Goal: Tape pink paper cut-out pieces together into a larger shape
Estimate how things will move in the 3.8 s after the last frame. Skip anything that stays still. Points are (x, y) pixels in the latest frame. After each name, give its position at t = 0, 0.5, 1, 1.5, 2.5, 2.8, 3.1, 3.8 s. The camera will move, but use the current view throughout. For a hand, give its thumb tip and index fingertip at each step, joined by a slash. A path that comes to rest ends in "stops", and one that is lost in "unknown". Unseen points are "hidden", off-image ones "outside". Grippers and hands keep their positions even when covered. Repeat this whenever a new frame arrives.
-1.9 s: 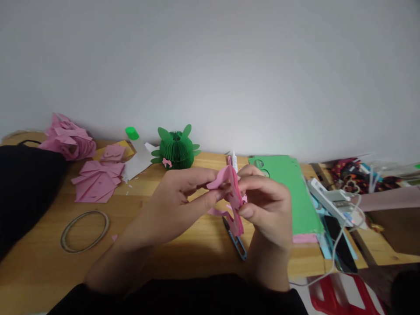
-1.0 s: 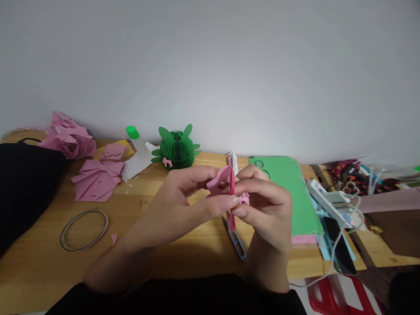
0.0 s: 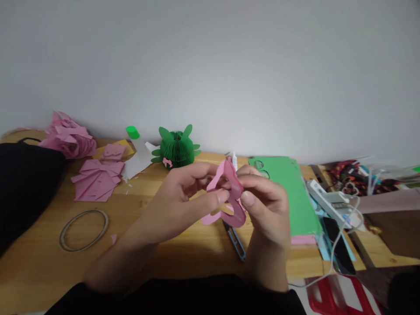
left hand: (232, 190)/(236, 190) (224, 187)/(229, 183) (216, 182)/(238, 171) (218, 183)/(239, 177) (223, 184)/(236, 182) (228, 182)/(236, 179) (229, 178)/(235, 180) (224, 183)/(232, 194)
right hand: (240, 195)/(231, 185) (234, 184)/(235, 181) (236, 179)/(236, 179) (235, 184)/(234, 183) (237, 199)/(234, 195) (237, 199)/(234, 194) (237, 201)/(234, 198) (242, 200)/(235, 195)

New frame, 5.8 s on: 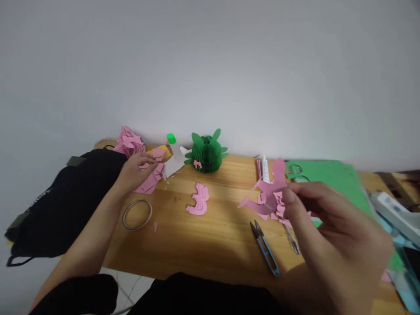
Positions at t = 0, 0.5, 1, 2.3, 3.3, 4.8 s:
pink layered paper cut-out: (268, 192) (259, 193) (253, 174) (264, 167) (265, 177) (263, 177)
left hand: (159, 159)/(155, 164) (182, 168)/(181, 167) (252, 196)/(252, 189) unknown
right hand: (281, 193)/(280, 198) (274, 187)/(270, 192) (272, 188)/(265, 193) (270, 200)/(268, 202) (273, 214)/(270, 219) (270, 214)/(269, 221)

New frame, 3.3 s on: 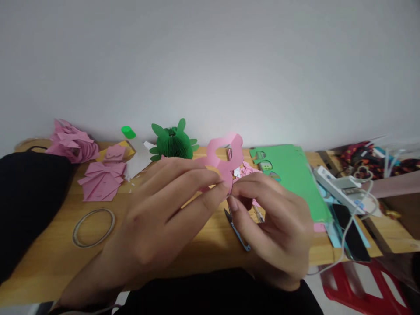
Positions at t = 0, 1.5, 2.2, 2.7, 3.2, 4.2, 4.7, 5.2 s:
pink layered paper cut-out: (222, 164) (220, 164) (221, 165) (216, 160) (220, 160) (218, 159) (212, 161) (215, 175)
left hand: (215, 197)/(227, 196) (212, 190)/(224, 195) (218, 190)/(223, 194) (135, 162)/(144, 161) (127, 162)/(123, 160) (128, 157)/(124, 157) (133, 160)/(128, 159) (213, 180)/(213, 185)
right hand: (232, 199)/(228, 205) (229, 200)/(227, 207) (230, 200)/(229, 206) (234, 190)/(233, 194) (235, 186)/(232, 188) (233, 185)/(231, 191) (231, 186)/(229, 192) (227, 193)/(226, 201)

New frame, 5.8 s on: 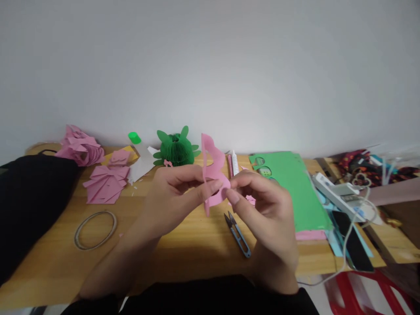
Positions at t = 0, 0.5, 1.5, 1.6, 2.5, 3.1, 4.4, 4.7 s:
pink layered paper cut-out: (213, 174) (209, 173) (208, 175) (209, 176) (208, 167) (203, 174) (209, 200) (204, 209)
left hand: (223, 183)/(225, 195) (216, 182)/(212, 197) (201, 171)/(205, 182) (203, 170)/(204, 186) (203, 165)/(208, 175) (199, 166)/(201, 173) (209, 198)/(207, 202) (196, 212)/(199, 214)
right hand: (226, 190)/(227, 197) (224, 191)/(223, 196) (224, 186)/(222, 194) (224, 186)/(221, 192) (214, 181)/(214, 186) (210, 185)/(211, 194) (211, 208)/(218, 223) (217, 221)/(216, 229)

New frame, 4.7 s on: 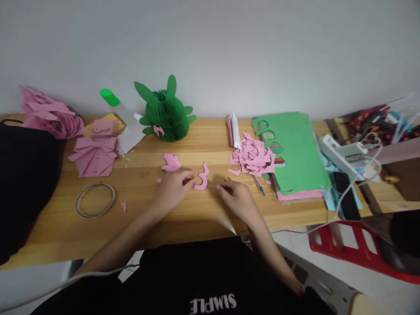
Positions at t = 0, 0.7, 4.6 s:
thin roll of white tape: (96, 199) (96, 199) (130, 170)
left hand: (196, 180)/(199, 181) (198, 191)/(201, 192) (126, 192)/(127, 190)
right hand: (217, 187)/(217, 194) (210, 189)/(203, 182) (253, 187)/(260, 192)

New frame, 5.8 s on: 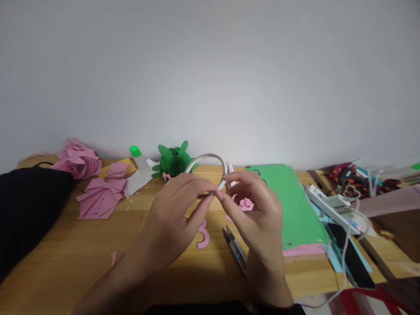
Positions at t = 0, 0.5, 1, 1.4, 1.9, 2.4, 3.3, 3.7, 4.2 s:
thin roll of white tape: (206, 178) (212, 180) (215, 190) (211, 192) (213, 200) (212, 203) (215, 207) (215, 209) (213, 210)
blue thread snips: (236, 250) (236, 250) (236, 250) (236, 250) (238, 247) (254, 236) hidden hidden hidden
left hand: (208, 193)/(216, 196) (209, 196)/(221, 178) (214, 196)/(219, 178) (209, 195)/(213, 189) (211, 201)/(218, 183) (214, 203)/(220, 187) (220, 208)/(221, 189) (220, 207)/(219, 194) (219, 205)/(215, 195)
right hand: (219, 192)/(223, 183) (219, 193)/(217, 188) (241, 189)/(245, 176) (239, 229)/(240, 227) (244, 256)/(239, 249) (258, 231)/(250, 222) (218, 193)/(225, 197) (217, 194)/(226, 194) (226, 185)/(234, 183)

